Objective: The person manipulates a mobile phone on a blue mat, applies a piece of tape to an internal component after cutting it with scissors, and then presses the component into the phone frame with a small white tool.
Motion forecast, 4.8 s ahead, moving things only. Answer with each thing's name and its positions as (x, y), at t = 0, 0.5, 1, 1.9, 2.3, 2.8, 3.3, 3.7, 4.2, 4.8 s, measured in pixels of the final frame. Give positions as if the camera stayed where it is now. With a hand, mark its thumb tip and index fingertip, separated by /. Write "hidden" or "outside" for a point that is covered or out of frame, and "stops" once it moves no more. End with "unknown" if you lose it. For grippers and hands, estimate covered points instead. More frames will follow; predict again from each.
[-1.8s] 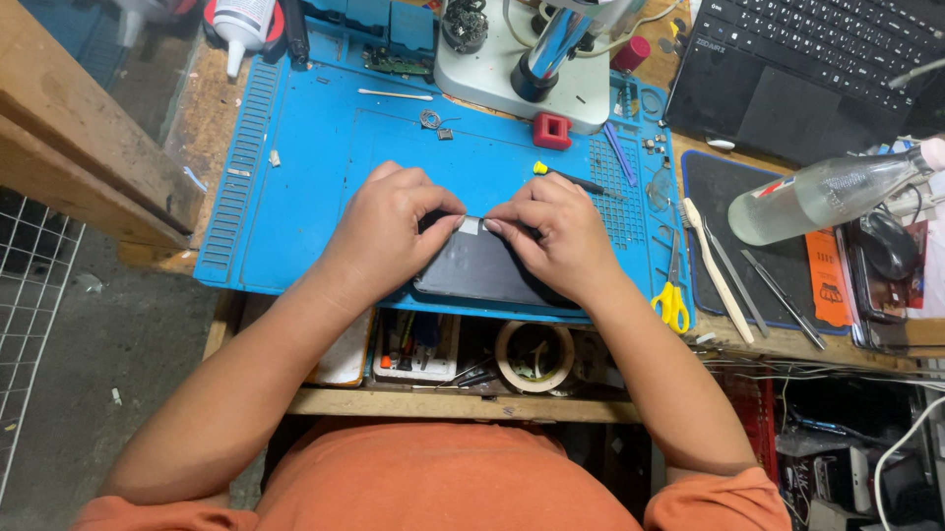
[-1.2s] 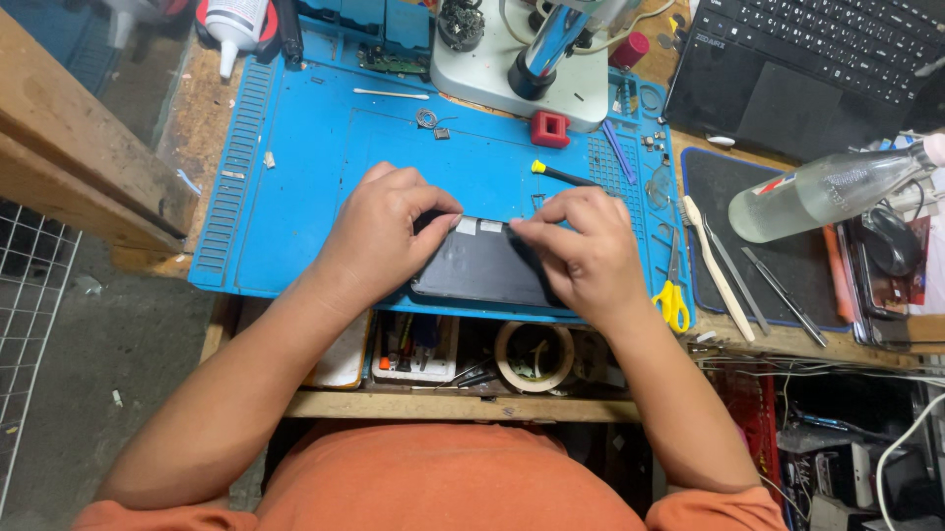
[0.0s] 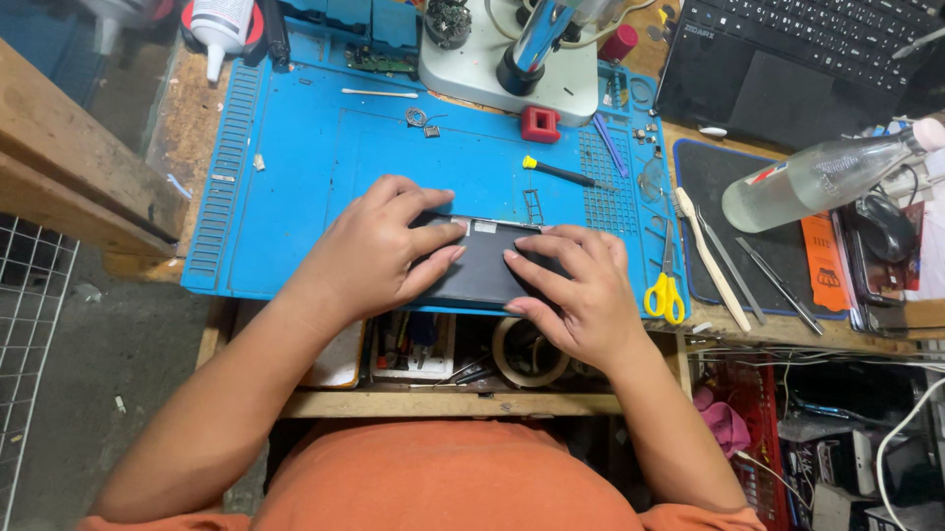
black phone back cover: (484, 263) (489, 267) (496, 251) (510, 176) (516, 177) (501, 209) (426, 176) (436, 182) (438, 183) (466, 223)
left hand: (455, 255)/(460, 228) (453, 256)/(463, 237) (410, 186)/(378, 204) (401, 178)/(392, 160) (447, 273)/(364, 88) (463, 311)/(422, 130) (433, 271)/(347, 133) (449, 274)/(367, 138) (441, 265)/(367, 131) (438, 302)/(413, 156)
right hand: (510, 307)/(509, 257) (505, 319)/(513, 265) (537, 295)/(541, 284) (537, 228)/(548, 221) (549, 234)/(561, 227) (539, 261)/(548, 254) (569, 203)/(574, 190) (531, 213)/(545, 188) (529, 215)/(546, 191) (577, 149)/(582, 135)

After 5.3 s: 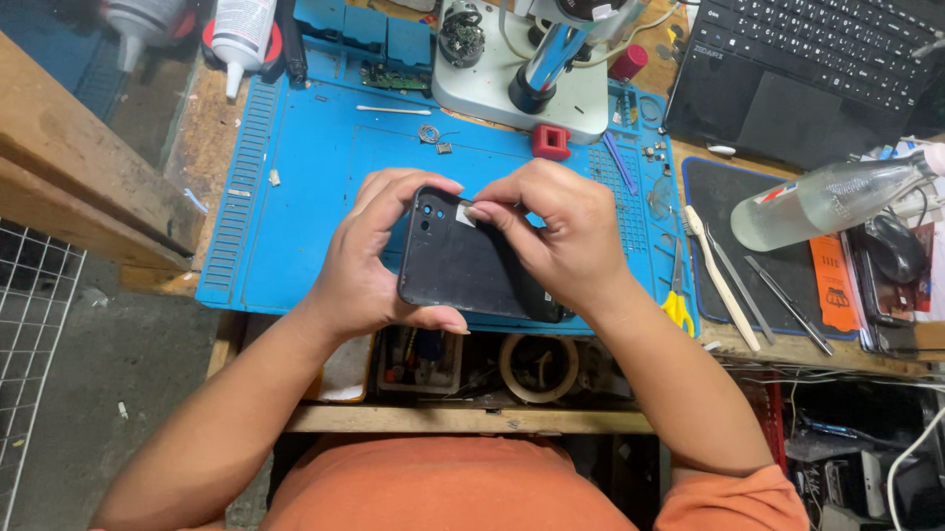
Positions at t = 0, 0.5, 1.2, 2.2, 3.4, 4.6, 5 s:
black phone back cover: (475, 263) (483, 265) (498, 282) (497, 301) (487, 299) (481, 288) (482, 289)
left hand: (471, 332)/(450, 192) (460, 331)/(451, 189) (475, 285)/(471, 270) (480, 312)/(466, 309) (461, 259)/(455, 251) (452, 247)/(452, 233) (453, 247)/(451, 237)
right hand: (481, 210)/(484, 201) (504, 211)/(496, 197) (540, 276)/(532, 265) (524, 317)/(553, 323) (493, 261)/(501, 251) (487, 254)/(491, 242) (491, 248)/(485, 243)

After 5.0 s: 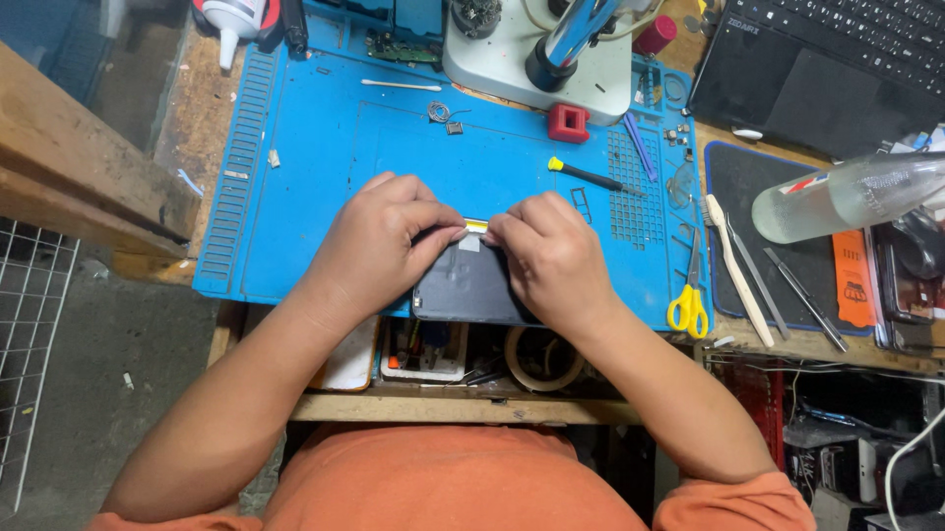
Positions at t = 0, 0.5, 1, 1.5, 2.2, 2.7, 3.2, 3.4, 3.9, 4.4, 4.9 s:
black phone back cover: (489, 282) (492, 284) (493, 286) (506, 270) (642, 224) (648, 239) (562, 253) (553, 252) (562, 254) stops
phone body with exposed battery: (477, 227) (477, 227) (477, 227) (497, 245) (525, 271) (553, 312) (566, 326) (563, 326) (556, 324) stops
cream toothbrush: (735, 270) (735, 270) (735, 270) (735, 270) (735, 270) (735, 270) (735, 270) (735, 270) (735, 270) (735, 270) (733, 248)
left hand: (459, 236)/(458, 225) (462, 238)/(462, 225) (465, 243)/(462, 234) (477, 245)/(468, 186) (487, 319)/(507, 203) (489, 312)/(539, 276) (490, 316)/(536, 300) (490, 314)/(536, 298) (489, 316)/(535, 298) (485, 323)/(544, 329) (478, 325)/(542, 329)
right hand: (500, 238)/(494, 233) (502, 242)/(509, 233) (508, 246)/(507, 232) (547, 230)/(544, 222) (708, 216)/(708, 205) (706, 229)/(705, 217) (610, 231)/(607, 219) (604, 232)/(596, 218) (575, 347)/(574, 336) (683, 298)/(690, 286) (739, 258)/(745, 234)

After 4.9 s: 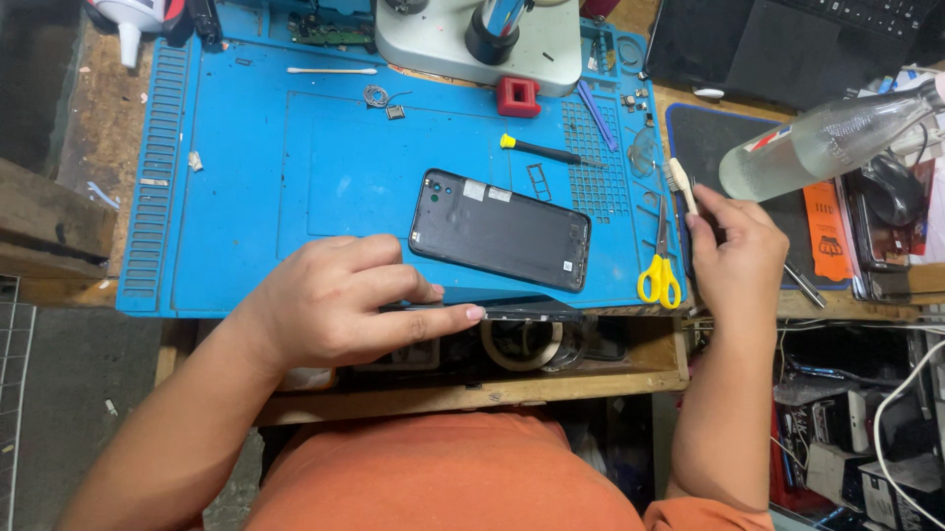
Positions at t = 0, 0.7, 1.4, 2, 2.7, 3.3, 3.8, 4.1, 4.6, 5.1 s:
cream toothbrush: (690, 204) (591, 327) (624, 338) (743, 262) (721, 256) stops
metal craft knife: (799, 282) (799, 282) (799, 282) (799, 282) (777, 250) (827, 257) (608, 328) (612, 315) (605, 313) (597, 313)
left hand: (419, 316)/(482, 313) (442, 324)/(469, 312) (442, 322)/(467, 313) (421, 310)/(492, 319) (428, 317)/(488, 324) (435, 320)/(487, 330) (433, 335)/(483, 329) stops
right hand: (697, 213)/(700, 189) (556, 346)/(534, 321) (589, 336)/(556, 316) (720, 236)/(722, 228) (778, 263)/(789, 238) (829, 258)/(834, 222) (566, 352)/(541, 333) (552, 347)/(522, 330) (548, 342)/(519, 328) (545, 336)/(516, 325)

